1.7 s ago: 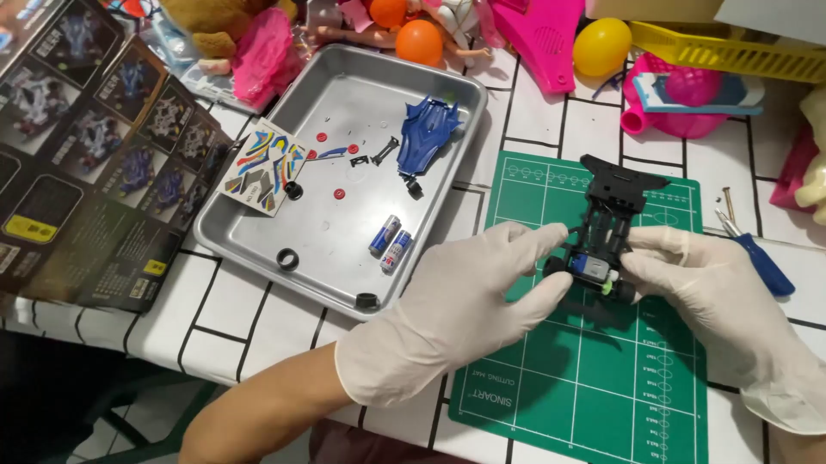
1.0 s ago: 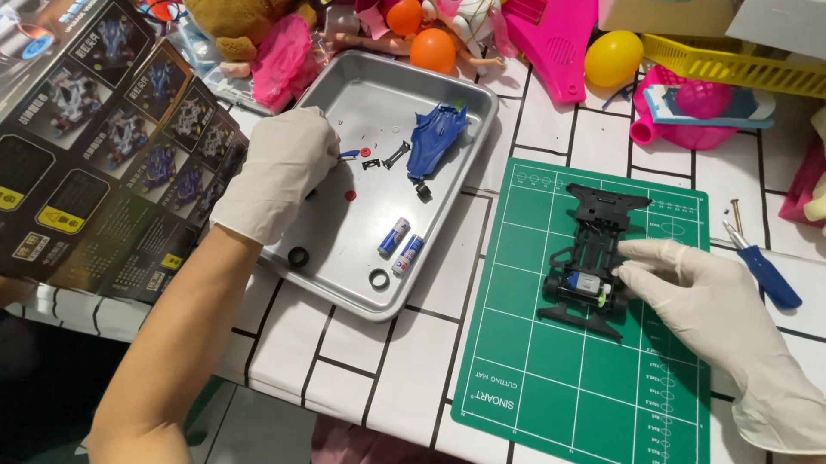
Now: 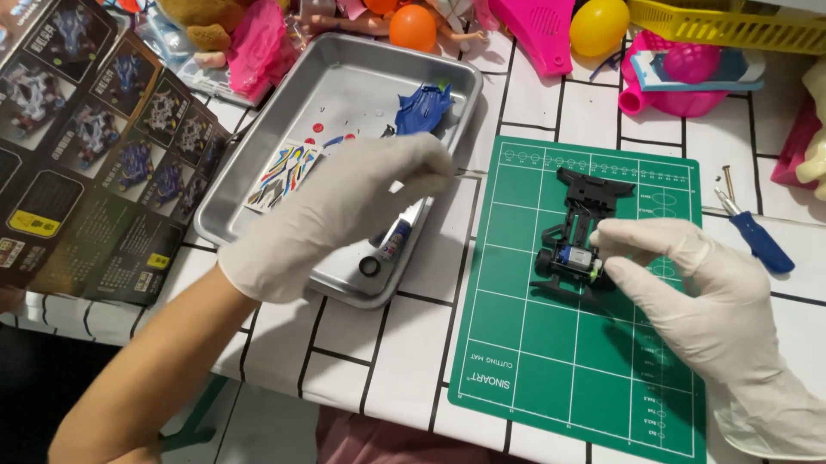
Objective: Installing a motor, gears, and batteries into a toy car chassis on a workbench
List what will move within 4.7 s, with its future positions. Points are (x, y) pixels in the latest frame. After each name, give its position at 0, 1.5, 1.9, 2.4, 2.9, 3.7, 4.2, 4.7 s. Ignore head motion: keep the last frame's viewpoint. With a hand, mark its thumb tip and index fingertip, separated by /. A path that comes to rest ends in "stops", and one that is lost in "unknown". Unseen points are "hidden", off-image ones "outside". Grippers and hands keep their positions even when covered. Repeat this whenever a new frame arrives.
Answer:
black wheel hub: hidden (591, 256) (583, 250) (578, 259) stops
left hand: (441, 189)/(442, 179) (562, 260)/(582, 237) (561, 263)/(575, 238) (562, 271)/(585, 253) (563, 276)/(583, 254) stops
right hand: (609, 263)/(609, 232) (673, 236)/(655, 226) (618, 277)/(604, 266) (596, 291)/(588, 275) (593, 290)/(582, 277) (589, 284)/(569, 304) (586, 295)/(581, 274) (589, 291)/(585, 275)

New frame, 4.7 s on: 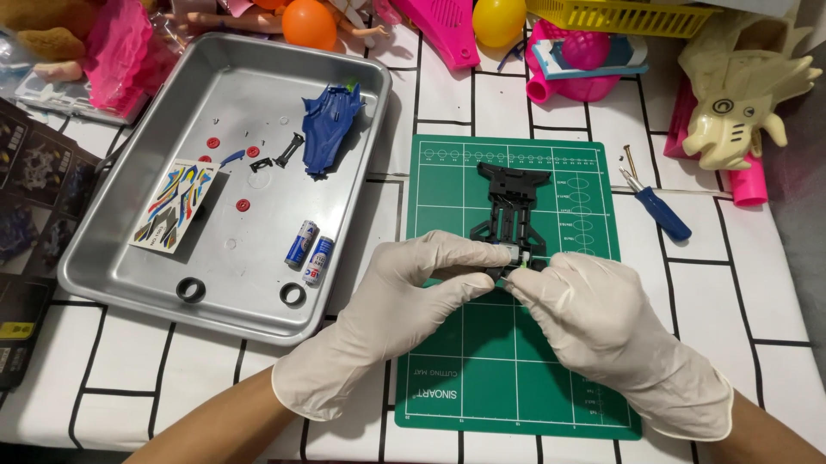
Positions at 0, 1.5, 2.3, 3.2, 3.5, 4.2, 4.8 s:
black wheel hub: (498, 275) (493, 285) (493, 285) (497, 297) (494, 291) stops
left hand: (491, 285)/(504, 254) (490, 300)/(497, 268) (490, 300)/(488, 280) (498, 322)/(504, 279) (492, 311)/(493, 285) (497, 297)/(509, 300) (498, 326)/(497, 285)
right hand: (520, 289)/(513, 274) (517, 303)/(506, 293) (526, 295)/(503, 278) (513, 312)/(510, 297) (528, 297)/(514, 282) (513, 308)/(498, 319) (522, 292)/(501, 281)

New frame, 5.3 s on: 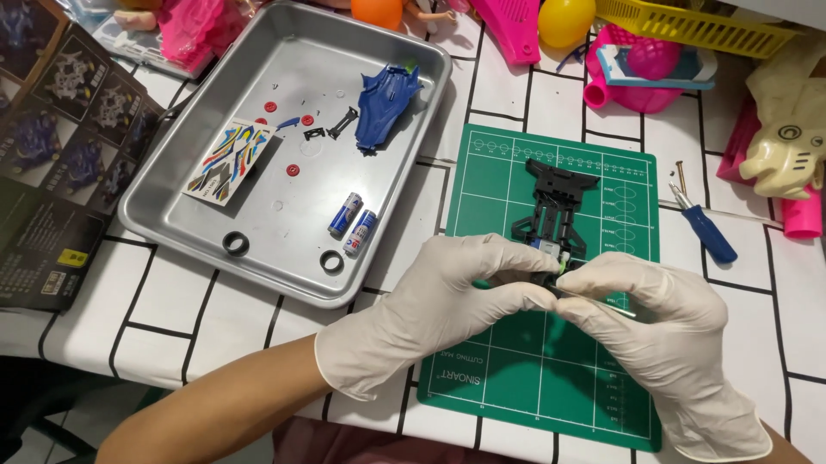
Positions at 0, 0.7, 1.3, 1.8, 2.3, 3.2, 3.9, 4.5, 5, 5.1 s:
black wheel hub: (545, 281) (553, 297) (552, 301) (549, 296) (540, 289) (614, 218) (552, 266) (552, 273) stops
black rubber tire: (332, 262) (332, 262) (332, 262) (332, 262) (332, 262) (559, 235) (543, 261) (545, 274) stops
left hand: (548, 312)/(554, 264) (558, 327)/(567, 288) (557, 334)/(561, 299) (465, 260)/(440, 271) (327, 278)/(344, 253) (550, 254)/(570, 217) (544, 280)/(555, 247) (541, 294)/(552, 249) stops
right hand: (561, 307)/(575, 284) (568, 305)/(569, 288) (568, 307)/(570, 296) (569, 302)/(581, 286) (561, 301)/(572, 287) (631, 232)/(613, 225) (562, 280)/(563, 262) (563, 286)/(555, 274) stops

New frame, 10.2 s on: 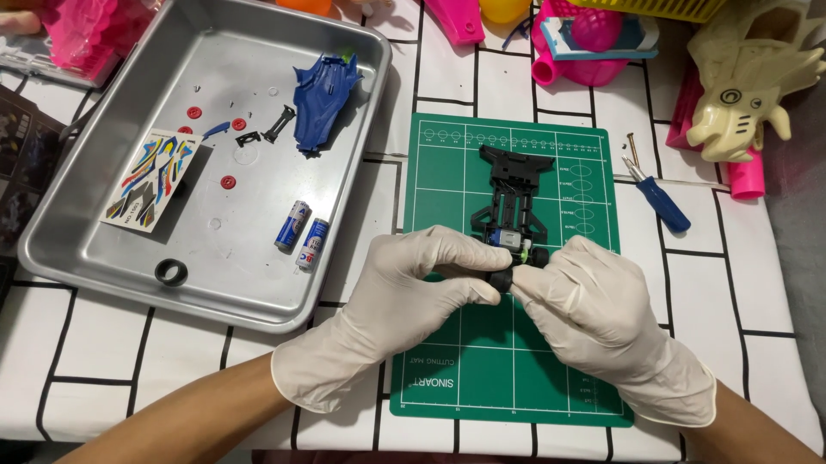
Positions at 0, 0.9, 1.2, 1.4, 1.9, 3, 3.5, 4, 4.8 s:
black wheel hub: (503, 280) (507, 289) (509, 294) (507, 292) (506, 294) (508, 298) (511, 273) (507, 272) (494, 271)
black rubber tire: (499, 280) (504, 289) (507, 296) (505, 293) (505, 294) (507, 300) (509, 273) (506, 272) (493, 271)
left hand: (501, 301)/(498, 261) (503, 309)/(503, 268) (507, 315)/(506, 275) (508, 314)/(505, 270) (507, 317)/(502, 281) (512, 321)/(508, 282) (516, 299)/(512, 255) (503, 295)/(504, 252) (500, 291)/(510, 253)

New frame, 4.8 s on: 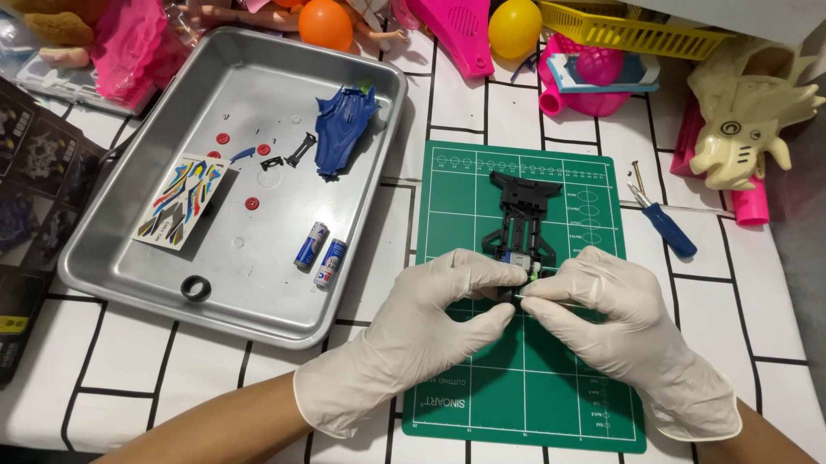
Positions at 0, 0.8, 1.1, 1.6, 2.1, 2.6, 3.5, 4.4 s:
black toy car chassis: (521, 232) (521, 232) (521, 232) (521, 232) (521, 232) (521, 232) (526, 241) (527, 262)
black wheel hub: (505, 295) (517, 291) (513, 277) (514, 293) (520, 299) (541, 286) hidden hidden
black rubber tire: (503, 295) (517, 291) (513, 277) (514, 295) (521, 300) (540, 287) hidden hidden
thin metal axle: (521, 296) (520, 278) (519, 271) (533, 278) (530, 277) (550, 274) (575, 215) (563, 228)
left hand: (510, 314)/(520, 278) (519, 318)/(515, 273) (515, 300)/(506, 259) (521, 319)/(510, 275) (522, 325)/(511, 277) (523, 315)/(517, 282) (504, 264)/(494, 210) (508, 264)/(482, 198)
right hand: (524, 302)/(530, 296) (538, 297)/(541, 283) (543, 299)/(534, 266) (530, 312)/(530, 284) (534, 318)/(531, 287) (547, 301)/(548, 283) (603, 221)/(594, 215) (577, 233)/(571, 225)

